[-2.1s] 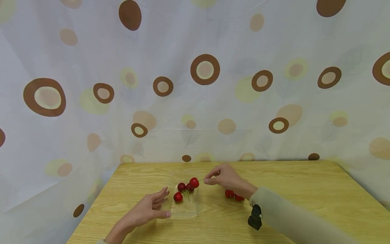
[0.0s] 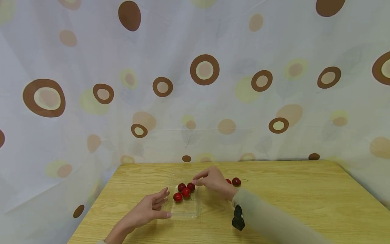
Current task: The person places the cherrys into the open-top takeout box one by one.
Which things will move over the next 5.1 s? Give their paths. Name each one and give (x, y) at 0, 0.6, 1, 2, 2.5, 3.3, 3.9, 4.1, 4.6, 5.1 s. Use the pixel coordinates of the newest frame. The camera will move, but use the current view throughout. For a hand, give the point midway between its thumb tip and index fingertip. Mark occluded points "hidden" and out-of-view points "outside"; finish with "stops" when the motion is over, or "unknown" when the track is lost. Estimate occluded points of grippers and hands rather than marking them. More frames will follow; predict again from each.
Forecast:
dark red cherry: (236, 182) (236, 182) (236, 182) (236, 182) (236, 182) (237, 182) (239, 182) (241, 182) (234, 181) (213, 182)
right hand: (198, 179) (236, 169) (247, 172) (249, 177) (249, 177) (249, 179) (252, 179) (254, 179) (248, 178) (229, 179)

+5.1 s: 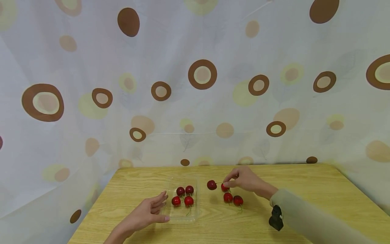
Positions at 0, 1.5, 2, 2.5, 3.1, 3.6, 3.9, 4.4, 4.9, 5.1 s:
dark red cherry: (211, 185) (175, 199) (173, 201) (172, 201) (175, 215) stops
right hand: (227, 182) (192, 194) (190, 196) (189, 196) (190, 191) (225, 180) (240, 190) (243, 205) (241, 208) (240, 208)

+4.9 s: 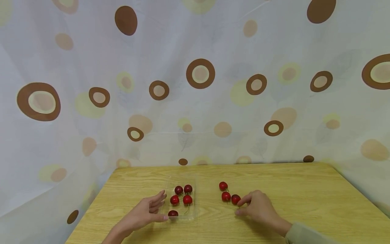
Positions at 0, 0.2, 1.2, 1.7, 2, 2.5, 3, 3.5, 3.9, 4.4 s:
red cherry: (235, 199) (235, 199) (240, 196) (242, 196) (242, 195) (239, 196) (234, 193) (218, 187) (201, 186) (189, 191)
right hand: (239, 207) (238, 207) (250, 194) (255, 194) (254, 196) (252, 194) (247, 192) (231, 186) (216, 186) (203, 189)

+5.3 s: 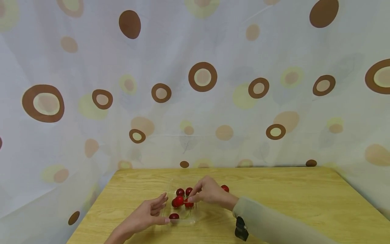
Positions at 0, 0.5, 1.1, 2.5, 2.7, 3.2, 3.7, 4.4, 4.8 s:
red cherry: (179, 201) (177, 202) (182, 213) stops
right hand: (193, 198) (191, 200) (194, 196) (237, 191) (235, 192) (231, 191) (234, 189) (244, 186) (242, 187)

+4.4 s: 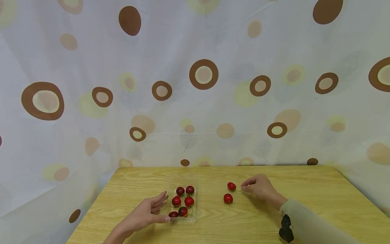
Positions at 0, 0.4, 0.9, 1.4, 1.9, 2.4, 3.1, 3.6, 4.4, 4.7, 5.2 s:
red cherry: (232, 186) (231, 187) (224, 184) (209, 182) (196, 184) (185, 190) (179, 198) (181, 204) stops
right hand: (245, 185) (243, 185) (236, 181) (222, 179) (209, 181) (197, 186) (190, 193) (204, 190) (233, 198) stops

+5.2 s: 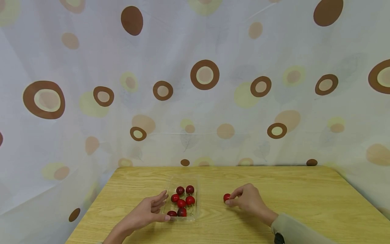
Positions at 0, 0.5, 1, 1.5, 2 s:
red cherry: (227, 198) (230, 199) (233, 201) (224, 194) (207, 189)
right hand: (231, 199) (239, 195) (241, 194) (232, 188) (217, 184)

